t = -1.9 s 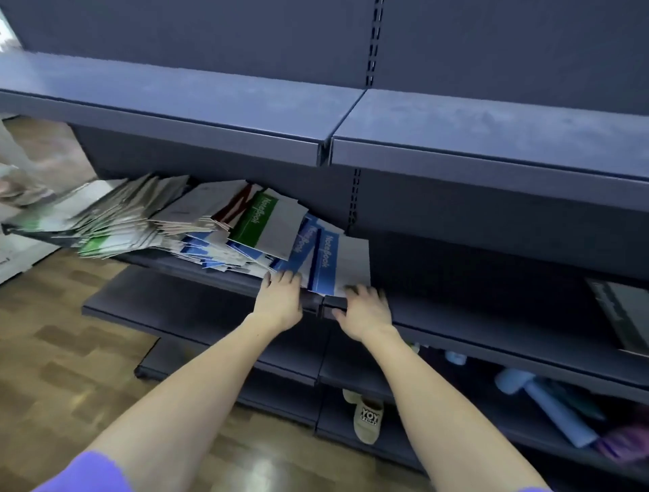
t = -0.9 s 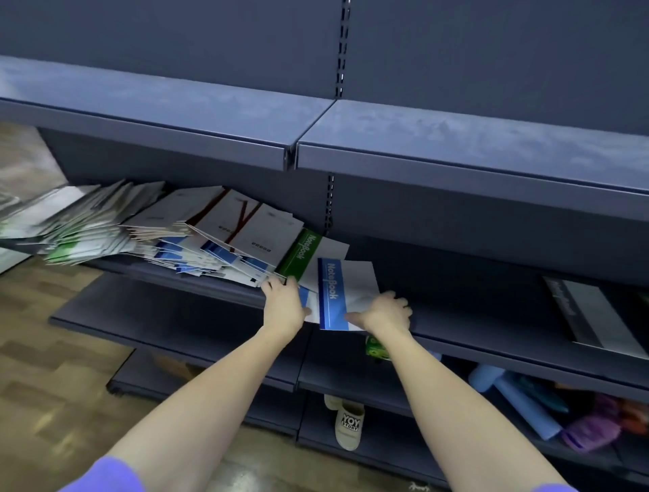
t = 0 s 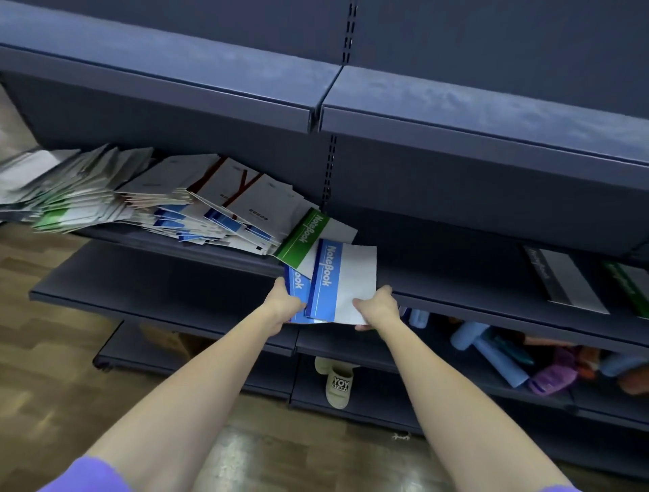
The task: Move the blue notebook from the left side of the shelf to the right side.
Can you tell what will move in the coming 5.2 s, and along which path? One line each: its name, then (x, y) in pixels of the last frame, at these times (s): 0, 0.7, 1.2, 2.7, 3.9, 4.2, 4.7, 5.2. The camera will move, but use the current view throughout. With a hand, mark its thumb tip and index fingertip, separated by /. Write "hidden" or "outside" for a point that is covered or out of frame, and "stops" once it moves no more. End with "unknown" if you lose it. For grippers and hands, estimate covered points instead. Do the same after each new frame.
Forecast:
blue and white notebook: (343, 283) (398, 315) (481, 359) outside outside outside outside hidden
blue and white notebook: (301, 296) (325, 317) (414, 359) outside outside outside outside outside
left hand: (304, 307)/(286, 284) (310, 326)/(302, 316) (396, 369)/(388, 364) outside outside outside outside outside
right hand: (356, 300)/(376, 294) (413, 324)/(418, 316) (493, 373)/(493, 359) outside outside outside outside outside

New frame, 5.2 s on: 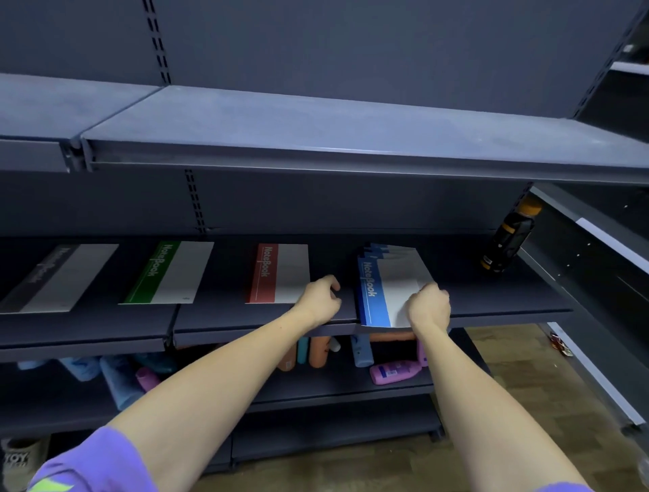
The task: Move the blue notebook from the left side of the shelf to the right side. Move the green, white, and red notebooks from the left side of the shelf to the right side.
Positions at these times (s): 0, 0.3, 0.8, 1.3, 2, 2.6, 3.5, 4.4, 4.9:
left hand: (335, 299)/(338, 291) (328, 298)/(328, 291) (247, 310)/(250, 299) outside outside outside outside outside outside
right hand: (424, 299)/(427, 295) (418, 301)/(421, 297) (285, 313)/(290, 306) (49, 371)/(64, 356) outside outside outside outside outside

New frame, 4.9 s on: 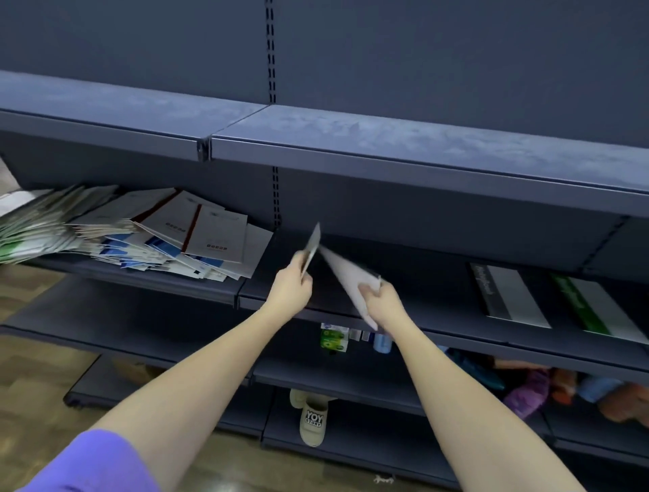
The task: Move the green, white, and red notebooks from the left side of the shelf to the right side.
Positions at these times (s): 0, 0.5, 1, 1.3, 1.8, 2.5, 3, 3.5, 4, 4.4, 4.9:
green and white notebook: (351, 284) (389, 320) (437, 321) (490, 323) (578, 325) (617, 327) (635, 339) (617, 330) (613, 316) (608, 309) (606, 309)
red and white notebook: (310, 252) (358, 284) (401, 296) (450, 296) (522, 304) (561, 312) (557, 312) (558, 315) (558, 315) (556, 315) (556, 308)
left hand: (303, 275)/(308, 252) (346, 311)/(355, 294) (388, 324)/(401, 318) (425, 323)/(444, 307) (507, 330)/(532, 316) (565, 333)/(577, 307) (566, 332)/(566, 309) (565, 336)/(566, 314) (560, 340)/(561, 323) (557, 340)/(557, 325) (545, 347)/(533, 321)
right hand: (363, 285)/(364, 284) (405, 327)/(402, 320) (449, 337)/(450, 320) (521, 329)/(517, 322) (604, 345)/(607, 335) outside outside (625, 362)/(612, 348) (615, 340)/(613, 323) (614, 335)/(606, 315) (579, 313)/(575, 304)

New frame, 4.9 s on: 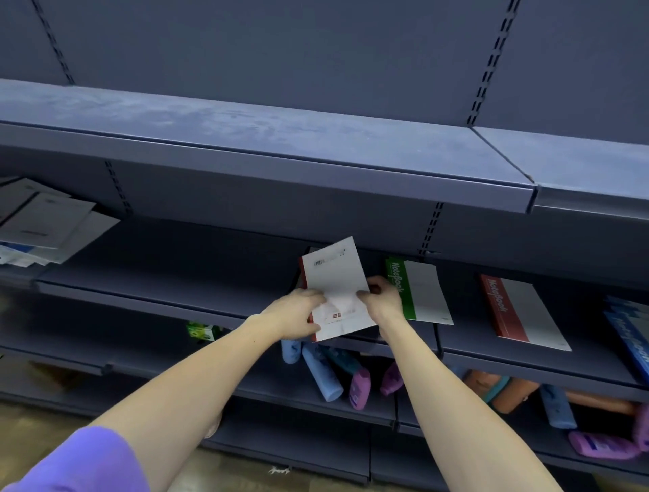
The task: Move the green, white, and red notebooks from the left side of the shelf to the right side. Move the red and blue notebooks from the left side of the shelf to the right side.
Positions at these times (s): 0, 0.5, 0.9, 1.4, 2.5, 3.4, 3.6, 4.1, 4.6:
red and white notebook: (338, 288) (279, 295) (292, 319) (323, 325) (531, 317) (525, 320) (525, 320) hidden hidden
left hand: (318, 327)/(322, 302) (239, 311)/(239, 304) (262, 333)/(279, 311) (296, 333)/(302, 333) (497, 327)/(497, 310) (424, 309)/(423, 291) (336, 308)/(335, 288) (87, 326)/(87, 309) (12, 288)/(16, 266)
right hand: (361, 293)/(361, 284) (330, 307)/(312, 299) (321, 318)/(328, 317) (343, 350)/(351, 340) (565, 332)/(565, 319) (453, 318)/(449, 302) (362, 313)/(362, 299) (134, 322)/(142, 302) (55, 282)/(69, 263)

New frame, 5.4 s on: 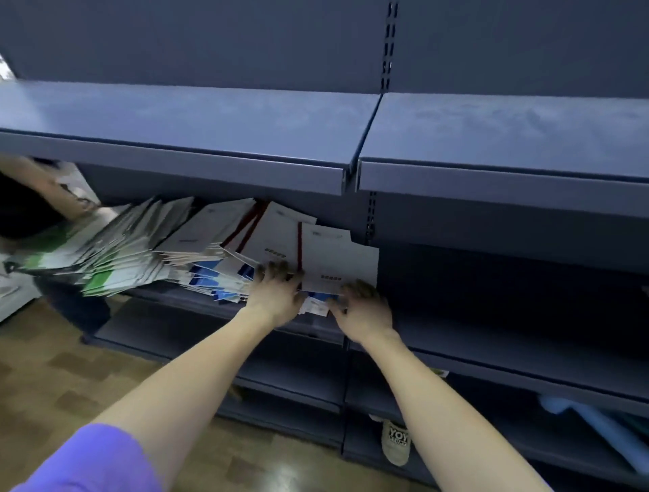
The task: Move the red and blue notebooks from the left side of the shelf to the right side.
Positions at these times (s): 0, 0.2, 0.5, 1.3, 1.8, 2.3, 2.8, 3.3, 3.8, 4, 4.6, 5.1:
red and white notebook: (327, 259) (334, 264) (333, 266) (354, 285) (412, 279) (357, 293) (363, 297) (361, 323) (385, 343) (417, 363) (623, 474) outside
bunch of red and blue notebooks: (284, 249) (285, 251) (285, 258) (311, 281) (323, 286) (349, 316) (354, 320) (351, 342) (375, 363) (408, 381) (576, 476) outside
blue and white notebook: hidden hidden hidden hidden hidden hidden hidden hidden hidden hidden (538, 491) (626, 433)
left hand: (304, 293)/(301, 270) (307, 286)/(310, 266) (293, 289)/(293, 272) (288, 285)/(289, 266) (300, 292)/(292, 270) (312, 302)/(316, 287) (322, 321)/(331, 301) (313, 322)/(317, 317) (328, 334)/(329, 322) (376, 351)/(371, 342) (542, 423)/(535, 411) (622, 387)/(611, 376)
right hand: (331, 299)/(343, 288) (343, 296)/(363, 286) (342, 299)/(354, 287) (353, 307)/(416, 303) (428, 302)/(452, 292) (382, 324)/(427, 319) (365, 330)/(394, 339) (372, 362)/(383, 354) (408, 385)/(418, 371) (440, 406)/(445, 387) outside/(589, 465) outside

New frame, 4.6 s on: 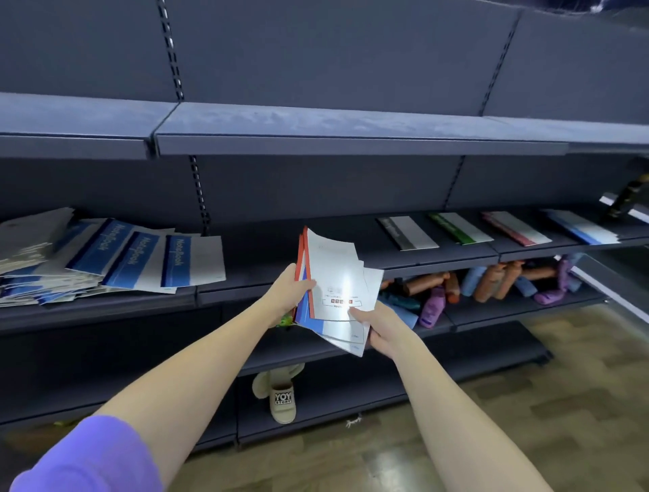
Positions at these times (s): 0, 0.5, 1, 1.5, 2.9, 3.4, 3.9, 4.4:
red and white notebook: (336, 276) (385, 252) (426, 219) (453, 235) (558, 227) (579, 218) (607, 208) (607, 208)
bunch of red and blue notebooks: (333, 299) (370, 273) (396, 256) (419, 222) (514, 240) (521, 238) (515, 229) (528, 226)
blue and white notebook: (322, 321) (360, 278) (394, 255) (415, 220) (514, 237) (520, 236) (514, 229) (539, 231)
left hand: (312, 279)/(310, 276) (352, 255)/(349, 253) (378, 239)/(378, 237) (419, 227)/(412, 226) (503, 227)/(499, 227) (510, 227)/(503, 227) (504, 222)/(499, 222) (524, 223)/(514, 217)
right hand: (348, 315)/(346, 299) (400, 286)/(407, 283) (461, 239)/(455, 240) (453, 236)/(453, 242) (547, 246)/(536, 240) (539, 245)/(532, 241) (531, 233)/(528, 235) (560, 235)/(560, 236)

